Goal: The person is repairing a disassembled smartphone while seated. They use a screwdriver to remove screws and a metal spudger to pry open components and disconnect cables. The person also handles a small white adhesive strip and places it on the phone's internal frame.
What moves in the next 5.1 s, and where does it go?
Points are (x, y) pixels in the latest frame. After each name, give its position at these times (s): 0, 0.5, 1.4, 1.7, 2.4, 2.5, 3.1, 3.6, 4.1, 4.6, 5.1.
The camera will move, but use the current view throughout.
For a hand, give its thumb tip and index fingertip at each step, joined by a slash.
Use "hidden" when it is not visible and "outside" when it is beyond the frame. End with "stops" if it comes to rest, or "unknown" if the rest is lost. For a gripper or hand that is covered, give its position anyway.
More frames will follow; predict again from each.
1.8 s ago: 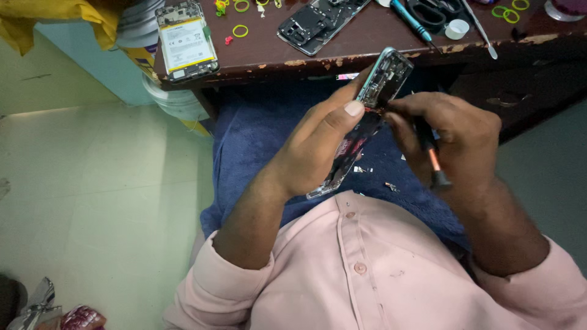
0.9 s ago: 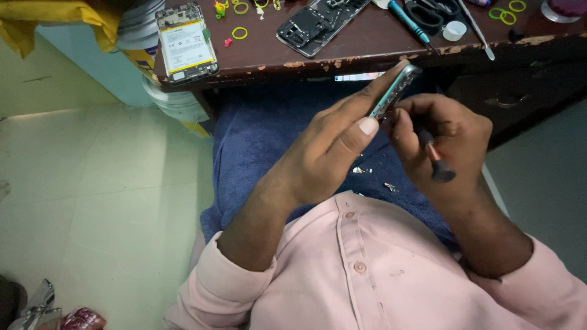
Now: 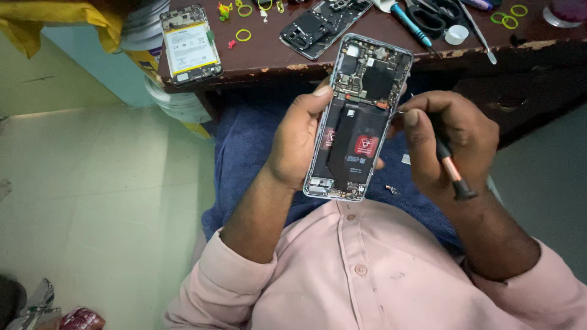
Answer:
opened smartphone with black and red battery: (358, 119) (354, 118) (329, 124) (356, 120) (371, 143) (375, 147) (379, 146) (384, 144) (378, 142) (381, 145) (387, 144)
black and orange screwdriver: (444, 156) (453, 158) (470, 141) (468, 127) (521, 103) (529, 113) (531, 113) (500, 123) (515, 94) (514, 116) (495, 131)
left hand: (320, 89)/(365, 84) (304, 86)/(371, 93) (297, 75)/(359, 91) (352, 116)/(361, 66) (334, 108)/(404, 118) (333, 113)/(406, 124) (340, 120)/(407, 129) (367, 132)/(398, 102) (346, 122)/(406, 114) (351, 125)/(403, 115) (371, 143)/(398, 101)
right hand: (412, 107)/(406, 112) (410, 121)/(408, 125) (453, 110)/(428, 110) (434, 109)/(456, 97) (478, 111)/(466, 114) (488, 120)/(475, 122) (469, 110)/(480, 102) (441, 114)/(487, 98) (479, 99)/(497, 92) (468, 118)/(511, 104) (453, 119)/(533, 121)

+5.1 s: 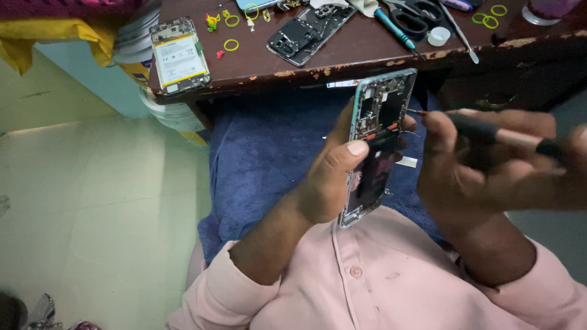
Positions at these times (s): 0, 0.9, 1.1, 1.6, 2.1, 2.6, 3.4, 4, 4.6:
opened smartphone with black and red battery: (376, 147) (360, 135) (360, 139) (356, 138) (357, 141) (355, 141) (356, 141) (336, 126) (331, 129)
black and orange screwdriver: (482, 131) hidden hidden hidden hidden hidden (386, 167) stops
thin rectangular metal blade: (406, 161) hidden hidden hidden hidden hidden (436, 90) (413, 123) (396, 149)
left hand: (359, 146)/(386, 103) (334, 118)/(382, 112) (338, 121)/(380, 108) (313, 109)/(377, 105) (311, 105)/(369, 108) (306, 100)/(368, 105) (310, 97)/(373, 107) (285, 84)/(355, 82) (279, 84)/(352, 87)
right hand: (440, 120)/(517, 121) (395, 142)/(388, 128) (396, 146)/(386, 135) (386, 161)/(378, 152) (388, 171)/(381, 157) (397, 162)/(396, 159) (434, 94)/(438, 75) (397, 148)/(396, 131) (408, 48)/(415, 38)

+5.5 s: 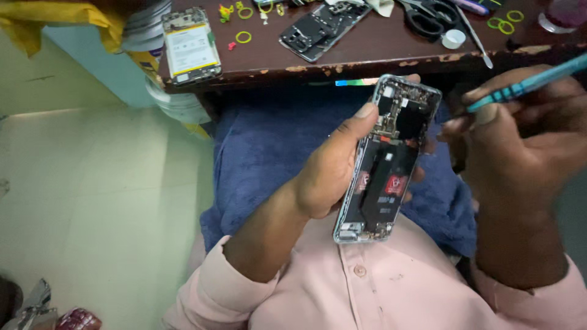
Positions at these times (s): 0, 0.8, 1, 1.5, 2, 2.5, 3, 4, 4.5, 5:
opened smartphone with black and red battery: (386, 160) (387, 168) (387, 168) (382, 166) (372, 154) (375, 153) (374, 152) (375, 172) (376, 171) (374, 183)
teal screwdriver: (523, 87) (510, 121) (511, 122) (489, 132) (467, 128) (469, 127) (466, 126) (460, 123) hidden hidden
left hand: (365, 109)/(409, 92) (376, 107)/(425, 90) (374, 108)/(422, 91) (374, 106)/(414, 87) (378, 166)/(389, 83) (381, 166)/(389, 87) (381, 162)/(389, 84) (379, 163)/(401, 102) (379, 161)/(398, 116) (380, 167)/(393, 132)
right hand: (482, 99)/(478, 104) (438, 123)/(449, 110) (437, 123)/(447, 111) (456, 124)/(466, 103) (481, 123)/(492, 77) (494, 112)/(504, 80) (485, 118)/(493, 84) (456, 122)/(472, 78) (430, 121)/(421, 101) (386, 142)/(381, 128)

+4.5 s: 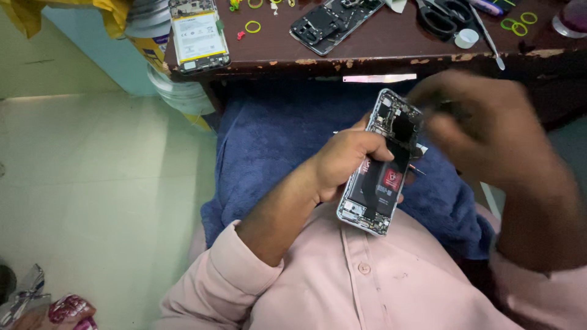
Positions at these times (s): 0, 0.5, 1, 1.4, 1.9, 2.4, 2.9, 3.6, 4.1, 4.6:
opened smartphone with black and red battery: (381, 165) (377, 177) (366, 152) (369, 153) (363, 139) (363, 135) (375, 140) stops
thin rectangular metal blade: (421, 148) (421, 148) (421, 148) (421, 148) (421, 148) hidden hidden (451, 95) (453, 98) (447, 96)
left hand: (384, 154)/(404, 110) (384, 161)/(398, 125) (366, 135)/(385, 115) (371, 142)/(386, 109) (349, 97)/(393, 104) (361, 108)/(387, 88) (375, 144)/(403, 93) (371, 165)/(408, 87) (373, 163)/(402, 87) (370, 159)/(398, 94)
right hand: (438, 114)/(430, 93) (392, 135)/(387, 121) (380, 41)/(381, 36) (362, 3)/outside unknown

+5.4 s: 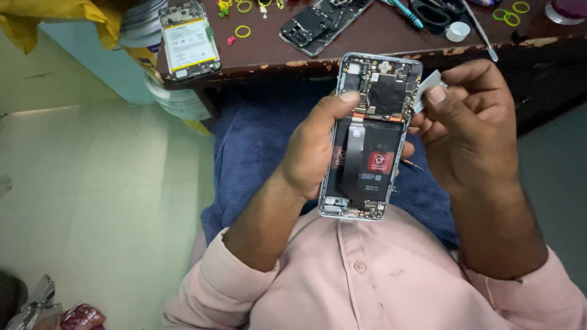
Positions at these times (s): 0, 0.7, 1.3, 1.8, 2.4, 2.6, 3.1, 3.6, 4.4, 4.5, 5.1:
opened smartphone with black and red battery: (370, 138) (367, 138) (359, 139) (360, 141) (361, 140) (360, 140) (365, 147) (360, 145) stops
thin rectangular metal blade: (427, 91) (422, 94) (426, 95) (426, 98) (426, 102) (428, 92) (441, 96) (443, 86) (427, 92) (428, 94) (390, 106)
left hand: (350, 98)/(400, 110) (336, 83)/(400, 105) (330, 82)/(390, 100) (338, 86)/(390, 110) (336, 81)/(394, 104) (336, 82)/(391, 104) (346, 90)/(396, 106) (338, 83)/(398, 106) stops
right hand: (441, 88)/(450, 83) (438, 89)/(446, 86) (431, 90)/(431, 80) (388, 135)/(415, 80) (392, 129)/(419, 84) (396, 131)/(425, 77) (422, 95)/(426, 96) (448, 81)/(450, 68) (436, 92)/(440, 73) (437, 91)/(442, 71) (410, 114)/(414, 98)

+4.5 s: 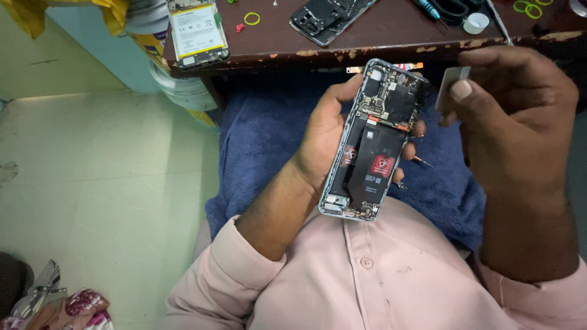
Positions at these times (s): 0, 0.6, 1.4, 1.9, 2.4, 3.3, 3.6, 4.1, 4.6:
opened smartphone with black and red battery: (374, 140) (374, 140) (374, 139) (363, 128) (367, 129) stops
thin rectangular metal blade: (451, 88) (409, 99) (457, 99) (409, 108) (395, 116) (389, 113) (390, 113) (390, 115) (423, 107)
left hand: (352, 75)/(411, 98) (352, 74)/(412, 102) (350, 72)/(416, 97) (313, 62)/(386, 74) (314, 65)/(383, 63) (321, 70)/(374, 45) (318, 69)/(375, 47) stops
right hand: (459, 85)/(465, 64) (428, 108)/(434, 92) (456, 98)/(465, 79) (413, 110)/(423, 105) (397, 119)/(410, 124) (384, 121)/(392, 125) (387, 121)/(394, 123) (386, 123)/(390, 127) (420, 115)/(431, 110)

